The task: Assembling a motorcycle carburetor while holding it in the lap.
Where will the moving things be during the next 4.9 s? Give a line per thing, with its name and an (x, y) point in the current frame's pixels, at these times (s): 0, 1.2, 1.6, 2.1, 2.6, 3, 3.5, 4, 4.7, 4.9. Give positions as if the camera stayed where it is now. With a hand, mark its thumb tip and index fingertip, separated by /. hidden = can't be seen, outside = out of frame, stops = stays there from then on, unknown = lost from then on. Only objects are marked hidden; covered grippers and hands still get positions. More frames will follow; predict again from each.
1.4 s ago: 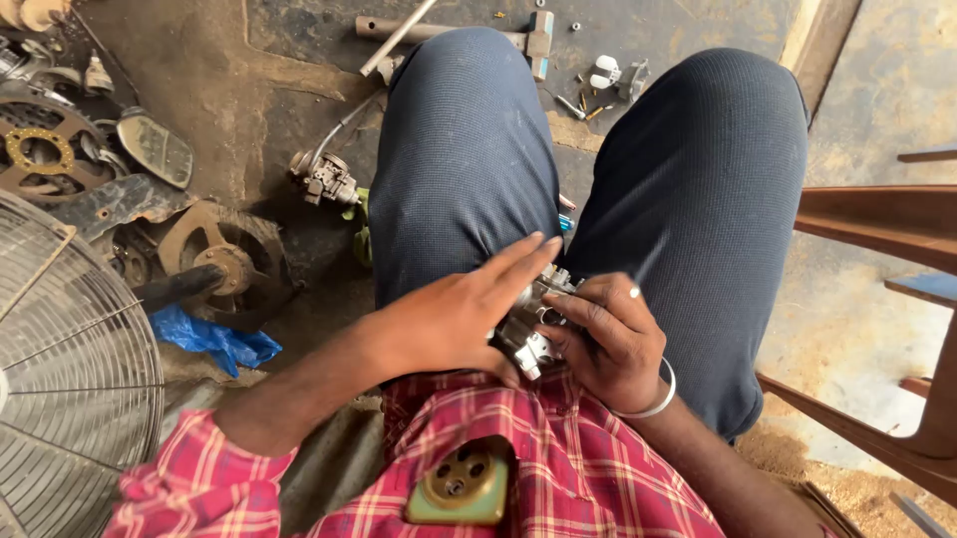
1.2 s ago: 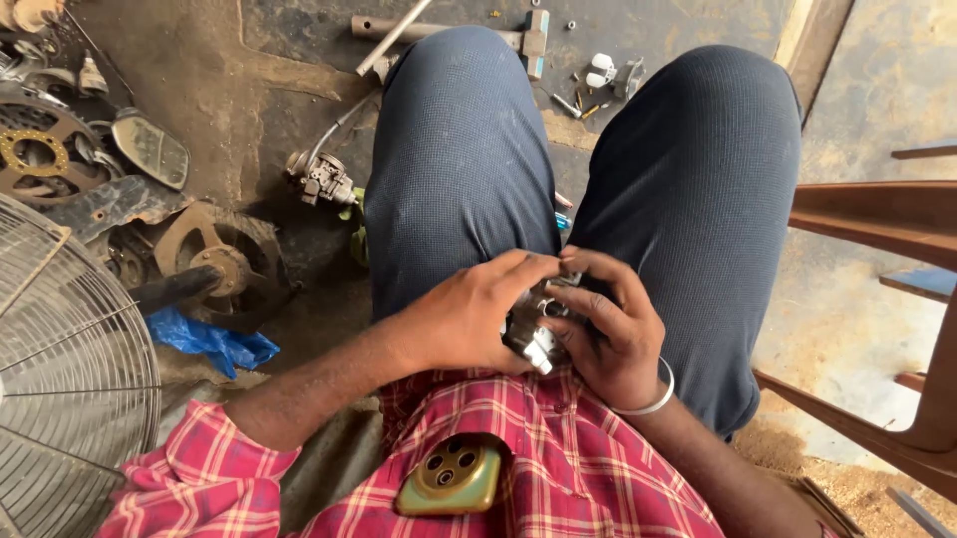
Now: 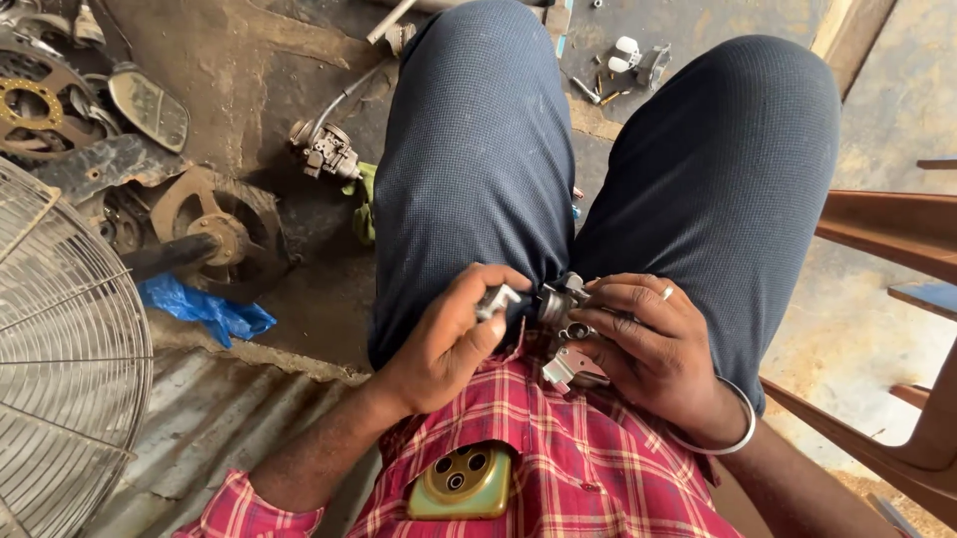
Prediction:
small round metal cover: (496, 302) (529, 315) (557, 322) (565, 323) (566, 328) (571, 341) (567, 330) (563, 321) (575, 322) (573, 313)
left hand: (498, 317)/(522, 287) (504, 341)/(533, 298) (539, 342)/(564, 314) (546, 330)/(577, 306) (557, 346)/(577, 313) (564, 352)/(595, 325) (555, 357)/(575, 311) (564, 355)/(565, 295) (562, 345)/(580, 302) (562, 338)/(575, 289)

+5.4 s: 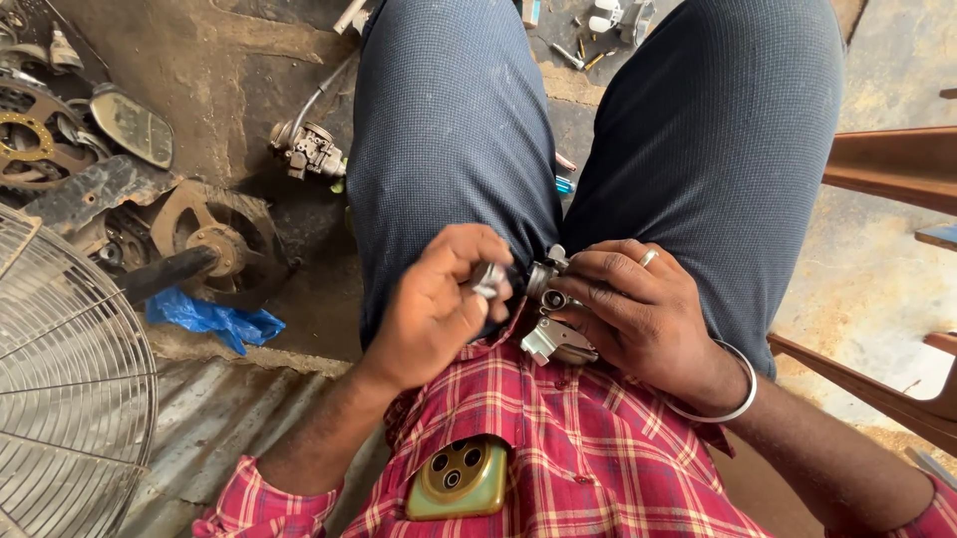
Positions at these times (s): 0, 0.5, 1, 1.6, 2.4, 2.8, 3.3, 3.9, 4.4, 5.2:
silver carburetor body: (559, 306) (556, 304) (560, 307) (578, 313) (554, 313) (550, 319) (550, 320) (550, 323) (550, 315) (535, 349)
small round metal cover: (487, 281) (497, 322) (507, 327) (517, 339) (501, 330) (502, 318) (498, 328) (501, 333) (497, 334) (479, 319)
left hand: (488, 295)/(502, 262) (546, 324)/(537, 288) (550, 321)/(551, 293) (551, 328)/(558, 301) (540, 342)/(541, 297) (539, 344)/(544, 301) (539, 356)/(540, 307) (533, 341)/(549, 308) (523, 343)/(532, 296) (502, 334)/(510, 292)
right hand: (555, 316)/(554, 282) (553, 314)/(554, 278) (561, 315)/(561, 284) (605, 331)/(619, 303) (560, 343)/(544, 316) (555, 337)/(560, 315) (550, 336)/(563, 314) (549, 349)/(553, 320) (554, 350)/(549, 333) (535, 368)/(509, 320)

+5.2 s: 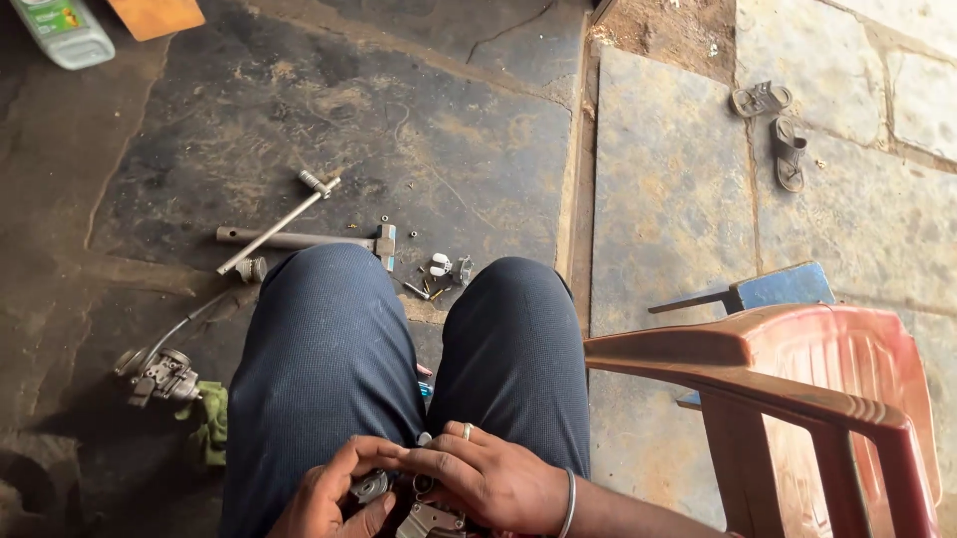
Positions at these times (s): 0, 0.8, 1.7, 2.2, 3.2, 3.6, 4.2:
silver carburetor body: (426, 496) (423, 464) (435, 426) (441, 429) (437, 420) (449, 421) (450, 419)
small round metal cover: (371, 486) (363, 485) (407, 415) (414, 415) (408, 399) (436, 393) (459, 377)
left hand: (395, 494)/(398, 456) (385, 487)/(390, 455) (444, 415)/(438, 381) (447, 418)/(438, 402) (441, 405)/(422, 380) (438, 413)/(453, 360) (461, 402)/(458, 359)
right hand: (429, 504)/(405, 463) (436, 478)/(434, 444) (448, 425)/(465, 404) (447, 431)/(467, 404) (456, 427)/(461, 398) (461, 413)/(471, 389) (463, 414)/(476, 388)

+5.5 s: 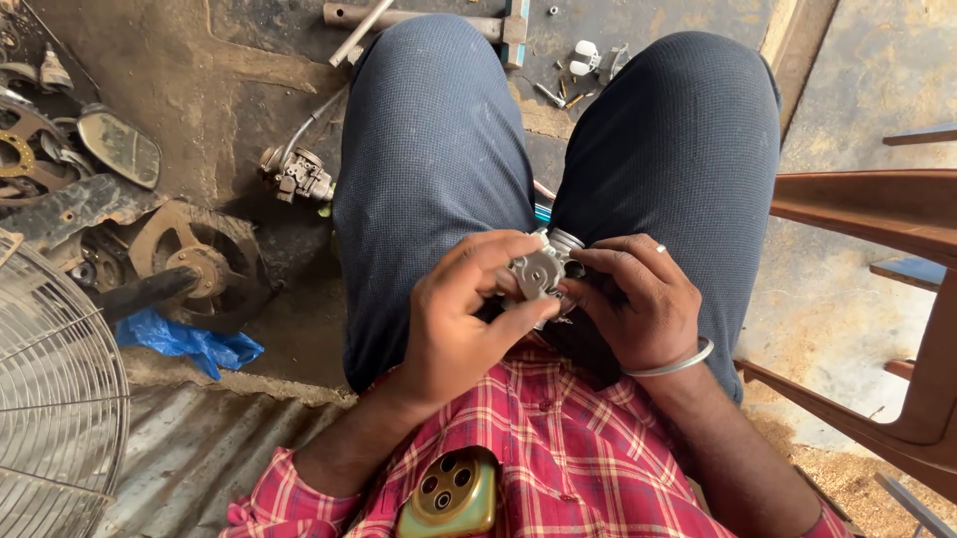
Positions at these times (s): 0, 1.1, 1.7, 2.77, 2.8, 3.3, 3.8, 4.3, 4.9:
silver carburetor body: (552, 281) (551, 281) (543, 272) (544, 287) (545, 287) (538, 275) (532, 279) (530, 284) (529, 362)
small round metal cover: (537, 273) (545, 286) (564, 306) (542, 237) (539, 225) (522, 177) (519, 183) (535, 171) (562, 228)
left hand: (552, 303)/(533, 244) (554, 308)/(554, 262) (557, 327)/(543, 309) (538, 249)/(513, 236) (548, 246)/(522, 235) (523, 201)/(504, 193) (520, 204)/(504, 198) (534, 197)/(518, 190) (560, 253)/(544, 241)
right hand: (562, 286)/(582, 255) (567, 286)/(584, 258) (568, 289)/(583, 257) (557, 294)/(573, 262) (557, 292)/(573, 262) (541, 289)/(561, 251) (551, 303)/(552, 265) (564, 316)/(548, 281) (557, 383)/(563, 346)

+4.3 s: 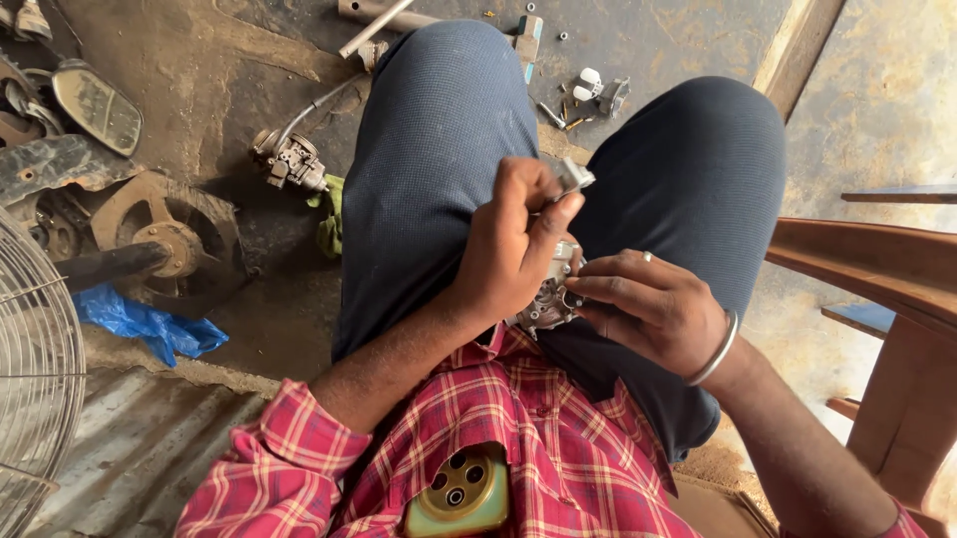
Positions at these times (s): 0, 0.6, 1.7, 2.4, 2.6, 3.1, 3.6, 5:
silver carburetor body: (553, 287) (546, 364) (565, 333) (567, 336) (565, 336) (568, 341) (569, 342) (574, 336)
small round metal cover: (571, 176) (592, 235) (561, 362) (557, 366) (554, 366) (547, 371) (543, 363) (573, 378)
left hand: (568, 202)/(551, 193) (589, 258)/(572, 245) (539, 347)/(557, 343) (538, 344)/(552, 345) (537, 343)/(551, 346) (533, 346)/(547, 349) (531, 338)/(546, 343) (560, 364)/(587, 357)
right hand: (584, 320)/(573, 285) (572, 386)/(582, 350) (571, 377)/(594, 341) (567, 380)/(595, 343) stops

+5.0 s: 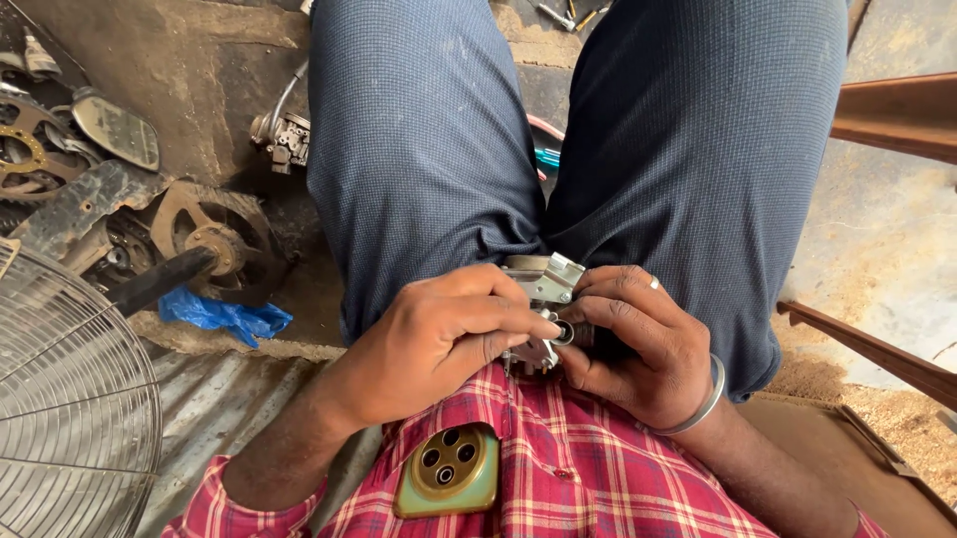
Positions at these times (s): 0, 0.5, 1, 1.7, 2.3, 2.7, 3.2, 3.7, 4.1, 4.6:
small round metal cover: (537, 351) (533, 342) (551, 341) (541, 354) (537, 345) (536, 347) (541, 339) (524, 347) (536, 353) (507, 338)
left hand: (522, 338)/(550, 326) (525, 325)/(548, 288) (537, 329)/(551, 301) (543, 390)/(528, 327) (532, 367)/(546, 317) (548, 379)/(553, 317) (559, 373)/(547, 310) (544, 378)/(520, 318) (558, 386)/(517, 331) (526, 360)/(521, 309)
right hand: (551, 349)/(572, 310) (548, 353)/(571, 311) (557, 353)/(575, 314) (545, 357)/(567, 320) (549, 356)/(571, 321) (543, 361)/(568, 323) (543, 369)/(569, 319) (538, 362)/(564, 320) (545, 371)/(566, 320) (546, 358)/(569, 324)

